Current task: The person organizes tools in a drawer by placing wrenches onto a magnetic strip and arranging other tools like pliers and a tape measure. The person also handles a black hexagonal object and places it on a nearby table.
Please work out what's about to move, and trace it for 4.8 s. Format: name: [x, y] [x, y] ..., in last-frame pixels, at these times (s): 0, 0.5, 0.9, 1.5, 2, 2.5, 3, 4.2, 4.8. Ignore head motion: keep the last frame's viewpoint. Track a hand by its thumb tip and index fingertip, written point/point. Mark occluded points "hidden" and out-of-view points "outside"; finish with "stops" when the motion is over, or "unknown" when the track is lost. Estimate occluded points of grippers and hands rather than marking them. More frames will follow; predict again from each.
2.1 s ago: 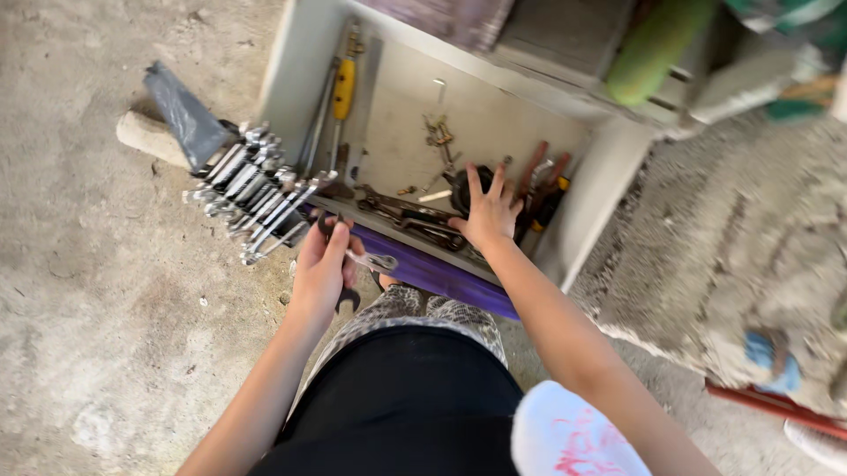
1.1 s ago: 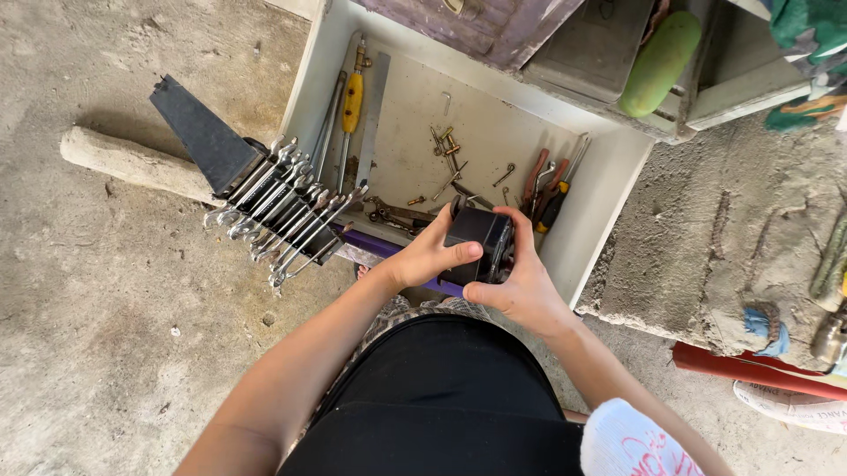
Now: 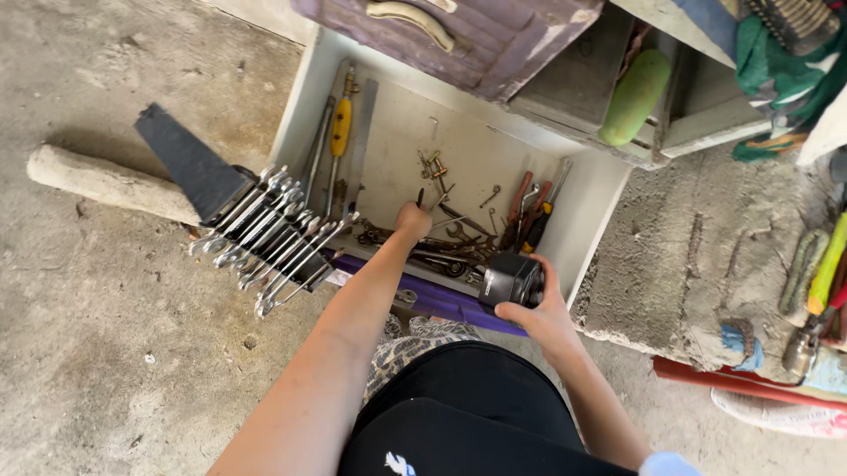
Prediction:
black hexagonal tin: [512, 282] [493, 280] [470, 315] [459, 337] [462, 361] [464, 367] [457, 316] [468, 389] [454, 259]
hexagonal tin lid: [532, 283] [515, 286] [500, 319] [490, 342] [495, 363] [501, 369] [486, 322] [507, 396] [481, 257]
left hand: [427, 206]/[420, 211] [490, 257]/[502, 236] [472, 366]/[460, 259] [450, 397]/[458, 280] [451, 456]/[454, 322] [455, 452]/[456, 330] [469, 350]/[455, 240] [468, 458]/[458, 334] [470, 280]/[442, 203]
right hand: [502, 311]/[530, 254] [482, 341]/[513, 251] [459, 388]/[492, 261] [463, 406]/[485, 285] [470, 434]/[466, 281] [479, 440]/[468, 307] [468, 396]/[475, 257] [495, 450]/[464, 329] [455, 316]/[464, 201]

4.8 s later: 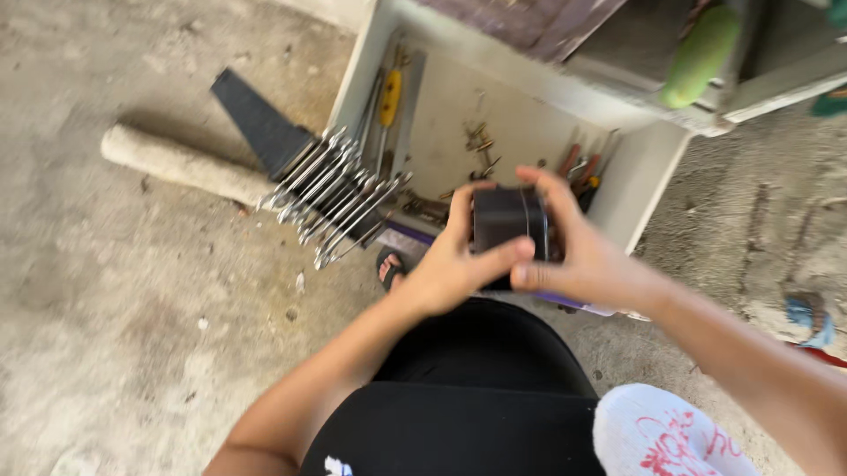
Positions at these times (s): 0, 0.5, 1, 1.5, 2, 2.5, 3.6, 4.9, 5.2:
black hexagonal tin: [510, 234] [471, 204] [445, 215] [423, 219] [496, 243] [512, 332] [440, 338] [469, 255] [470, 255]
hexagonal tin lid: [537, 231] [494, 200] [464, 211] [405, 226] [504, 254] [523, 341] [546, 353] [581, 289] [588, 296]
small clear plastic packet: hidden hidden hidden hidden hidden hidden [483, 351] [510, 266] [499, 263]
left hand: [528, 253]/[495, 180] [472, 257]/[450, 148] [408, 237]/[438, 149] [324, 240]/[407, 121] [474, 271]/[477, 171] [491, 363]/[492, 258] [423, 399]/[450, 285] [402, 215]/[489, 213] [406, 213]/[492, 213]
right hand: [512, 289]/[518, 178] [484, 268]/[457, 151] [481, 270]/[457, 148] [499, 249]/[490, 147] [514, 190]/[501, 197] [540, 270]/[523, 292] [583, 396]/[556, 353] [699, 187]/[644, 218] [688, 183]/[650, 245]

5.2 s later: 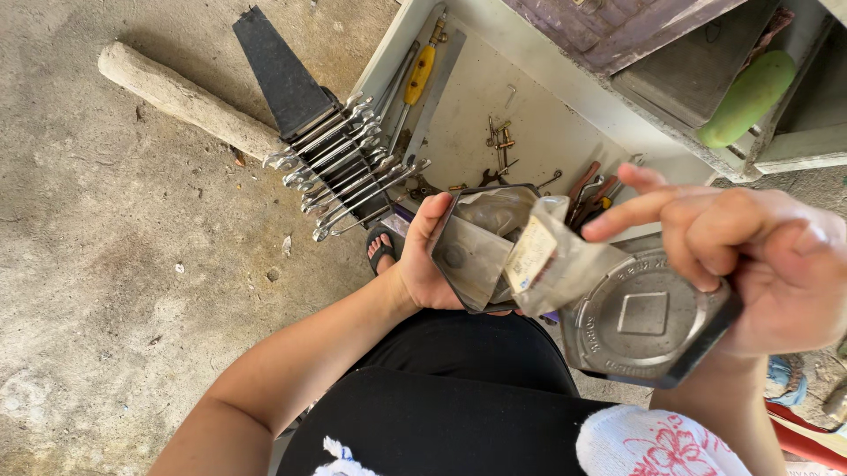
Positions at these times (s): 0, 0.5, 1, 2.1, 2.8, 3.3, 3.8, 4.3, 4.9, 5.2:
black hexagonal tin: [484, 249] [506, 245] [492, 223] [517, 246] hidden hidden [674, 111] stops
hexagonal tin lid: [644, 313] [532, 253] [520, 222] [531, 252] hidden hidden hidden hidden [696, 107] [696, 107]
dark double open-end wrench: hidden hidden hidden hidden [480, 182] [458, 205] [444, 185] [452, 185] [377, 180] [375, 176]
rusty double open-end wrench: hidden hidden hidden hidden [514, 219] [506, 235] [558, 225] [446, 187] [352, 195] [356, 195]
long rusty combination wrench: hidden hidden hidden hidden [490, 188] [490, 188] [490, 188] [490, 188] [484, 206] [493, 189]
left hand: [443, 190]/[531, 210] [478, 200]/[529, 214] [453, 179]/[516, 183] [525, 204]/[558, 220] [441, 220]/[435, 211] [458, 213]/[455, 199] [461, 178]/[448, 186] [457, 164]/[455, 188] [358, 154]/[371, 178] [360, 156]/[374, 178]
right hand: [810, 215]/[720, 274] [522, 164]/[533, 172] [470, 278]/[514, 144] [515, 293]/[587, 185] unknown

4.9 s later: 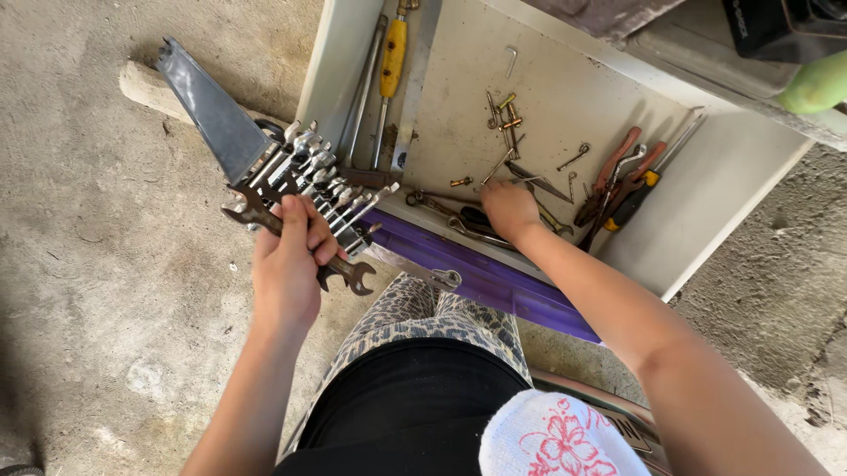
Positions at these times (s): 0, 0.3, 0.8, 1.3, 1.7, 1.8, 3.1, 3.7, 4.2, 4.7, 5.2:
dark double open-end wrench: [304, 238] [303, 232] [300, 205] [309, 213] [314, 213] [313, 213] [260, 239] [405, 162] [427, 122] [424, 130] [420, 126]
rusty double open-end wrench: [299, 242] [305, 239] [298, 224] [303, 229] [307, 229] [305, 228] [264, 256] [415, 158] [425, 91] [422, 88] [415, 97]
long rusty combination wrench: [483, 205] [489, 187] [418, 77] [416, 100] [416, 100] [416, 100] [416, 100] [416, 100] hidden hidden hidden
dark ring wrench: [443, 210] [443, 210] [443, 210] [443, 210] [448, 209] [450, 209] [406, 99] stops
rusty offset ring wrench: hidden hidden hidden hidden hidden hidden [434, 99] [439, 129] [439, 129] [439, 129] hidden
steel offset ring wrench: [492, 239] [492, 239] [492, 239] [492, 239] [492, 239] [492, 239] [492, 239] [492, 239] [495, 231] [502, 229] [436, 139]
left hand: [291, 198]/[316, 220] [297, 196]/[321, 217] [293, 180]/[316, 202] [296, 185]/[320, 209] [304, 184]/[325, 208] [302, 184]/[324, 210] [256, 214]/[281, 233] [423, 156]/[418, 146] [427, 140]/[408, 110] [410, 133]/[407, 127] [383, 145]/[378, 148]
right hand: [494, 204]/[490, 193] [524, 212]/[512, 198] [404, 126]/[414, 116] [456, 169]/[457, 176] [452, 210]/[453, 207] [452, 212]/[455, 209] [425, 92]/[429, 107] [487, 169]/[491, 153] [507, 241]/[514, 228] [510, 237]/[509, 234] [424, 158]/[428, 164]

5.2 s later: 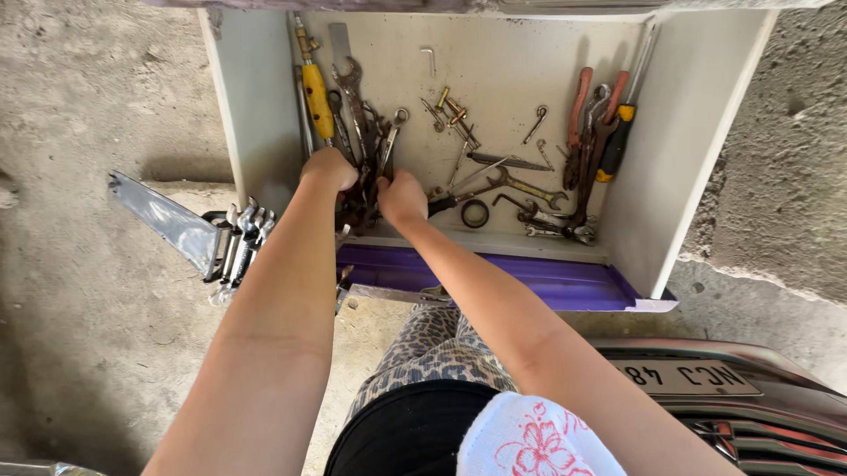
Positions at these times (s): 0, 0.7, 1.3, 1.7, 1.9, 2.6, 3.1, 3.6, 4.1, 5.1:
steel offset ring wrench: [388, 156] [377, 149] [376, 142] stops
shiny silver combination wrench: [559, 233] [559, 233] hidden hidden hidden [382, 175] [372, 163] [374, 179] stops
left hand: [343, 179]/[342, 182] [351, 188]/[354, 194] [370, 164]/[358, 163] [440, 193]/[430, 178] [460, 209]/[451, 193] [396, 183]/[383, 168] [389, 192]/[367, 178] [455, 217]/[442, 177] [428, 323]/[426, 297] [316, 334]/[328, 319]
right hand: [384, 178]/[393, 181] [374, 167]/[381, 150] [539, 203]/[536, 195] [538, 233]/[540, 212] [539, 227]/[537, 211] [546, 216]/[535, 205] [551, 217]/[539, 212] [556, 222]/[547, 216] [541, 238]/[531, 224] [320, 297]/[326, 287]

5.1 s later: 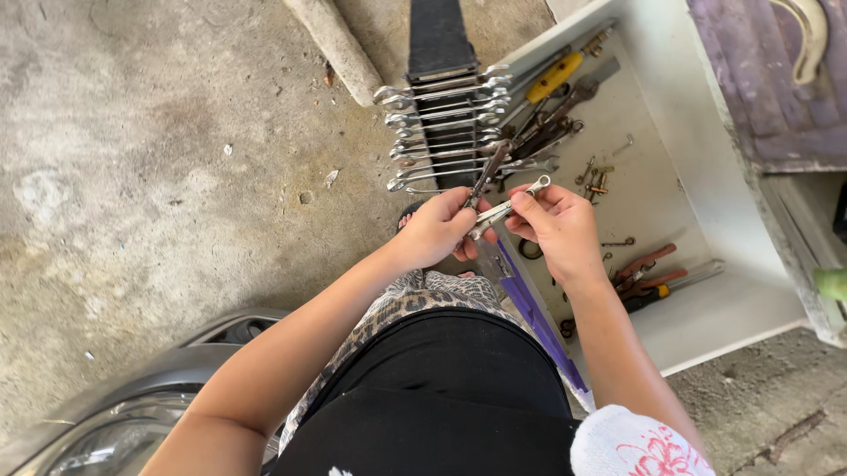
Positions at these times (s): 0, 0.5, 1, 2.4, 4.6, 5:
thin rusty wrench: [487, 175] [380, 173] hidden [385, 180] hidden [357, 36]
small silver wrench: [490, 217] [390, 177] [389, 198] [400, 193] hidden [370, 56]
small silver combination wrench: [516, 201] [479, 189] [468, 189] [449, 184] [482, 173] [500, 168]
left hand: [476, 211]/[488, 213] [407, 191]/[398, 199] [415, 193]/[412, 201] [428, 186]/[424, 188] unknown
right hand: [519, 197]/[514, 195] [495, 188]/[496, 182] [465, 183]/[470, 180] [468, 186]/[454, 181] [496, 197]/[492, 177] [505, 186]/[503, 174]

